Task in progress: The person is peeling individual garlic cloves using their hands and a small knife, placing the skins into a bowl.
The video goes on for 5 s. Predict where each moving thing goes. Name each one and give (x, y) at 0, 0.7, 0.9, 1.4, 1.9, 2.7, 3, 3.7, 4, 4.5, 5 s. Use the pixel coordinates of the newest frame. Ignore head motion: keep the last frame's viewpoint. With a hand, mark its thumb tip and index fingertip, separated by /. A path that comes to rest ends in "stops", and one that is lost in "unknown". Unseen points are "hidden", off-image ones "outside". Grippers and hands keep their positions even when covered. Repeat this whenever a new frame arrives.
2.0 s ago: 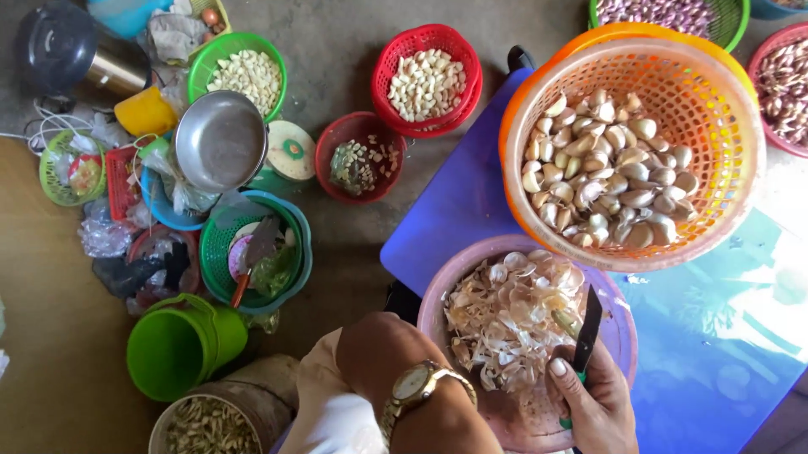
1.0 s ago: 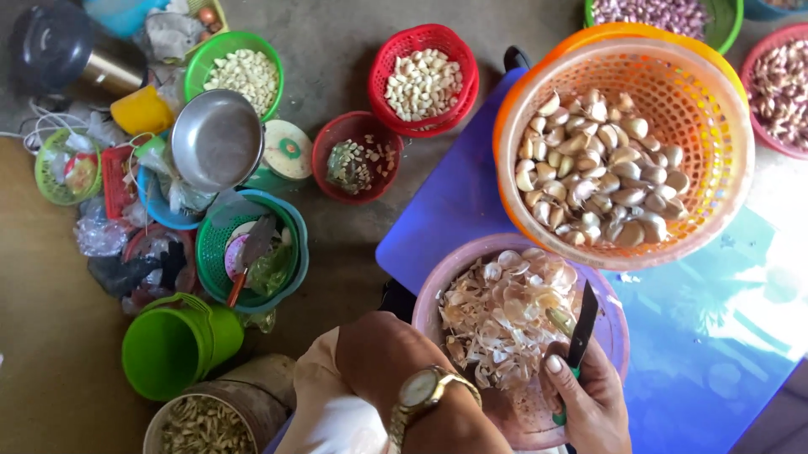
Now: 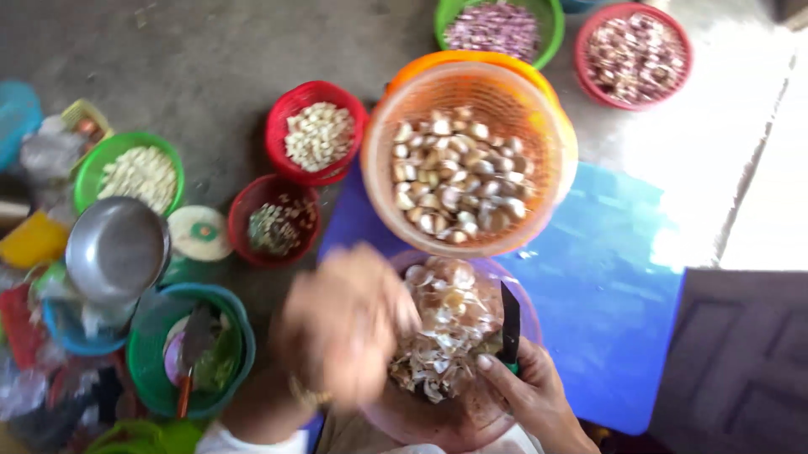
small green-handled knife: (510, 346) (495, 340) (490, 339) (497, 339) (482, 343) (461, 360) (462, 356) (461, 353) (474, 360) (462, 358) (470, 357)
garlic clove: hidden hidden hidden (480, 196) (450, 288) (445, 331) (446, 329) (447, 337) (448, 335) (437, 334) (447, 333)
left hand: (339, 323)/(372, 328) (458, 178)/(482, 169) (457, 175)/(482, 167) (481, 194)/(487, 179) (462, 299)/(456, 286) (443, 344)/(437, 327) (447, 342)/(444, 330) (451, 349)/(438, 341) (447, 346)/(442, 332) stops
right hand: (477, 357)/(475, 348) (483, 354)/(491, 297) (480, 354)/(481, 304) (484, 350)/(486, 297) (489, 348)/(478, 288) (464, 381)/(452, 327) (466, 374)/(451, 324) (469, 371)/(450, 330) (479, 369)/(456, 319) (466, 376)/(448, 324) (473, 368)/(451, 330)

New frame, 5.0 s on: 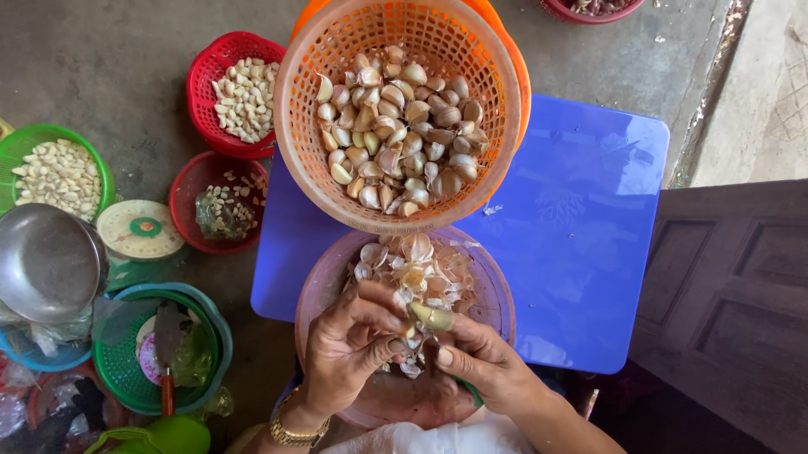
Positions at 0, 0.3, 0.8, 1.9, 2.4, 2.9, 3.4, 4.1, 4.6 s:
small green-handled knife: (437, 343) (440, 343) (435, 350) (447, 338) (481, 321) (497, 318) (485, 327) (460, 337) (447, 324)
garlic clove: (404, 330) (389, 324) (403, 322) (393, 325) (288, 300) hidden hidden hidden hidden
garlic clove: hidden hidden hidden hidden hidden hidden hidden (379, 187) (399, 289)
left hand: (403, 347)/(392, 328) (390, 334)/(381, 315) (397, 334)/(394, 306) (385, 331)/(383, 318) (286, 307)/(285, 293) (242, 185)/(237, 178) (421, 198)/(427, 190) (389, 199)/(389, 185) (396, 312)/(408, 284)
right hand: (440, 356)/(415, 314) (439, 351)/(417, 310) (434, 366)/(413, 301) (453, 352)/(427, 299) (449, 335)/(444, 296) (455, 337)/(456, 323) (447, 338)/(441, 337) (450, 345)/(446, 285) (453, 340)/(445, 277)

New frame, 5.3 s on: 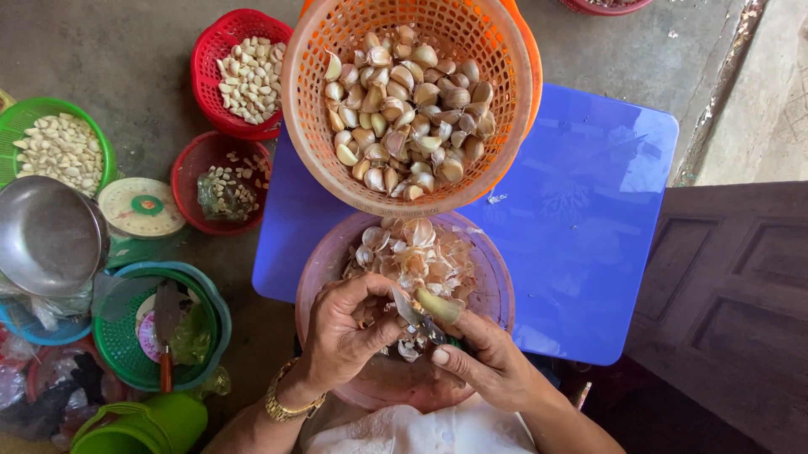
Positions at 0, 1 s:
right hand: (436, 350)/(419, 296) (447, 336)/(425, 294)

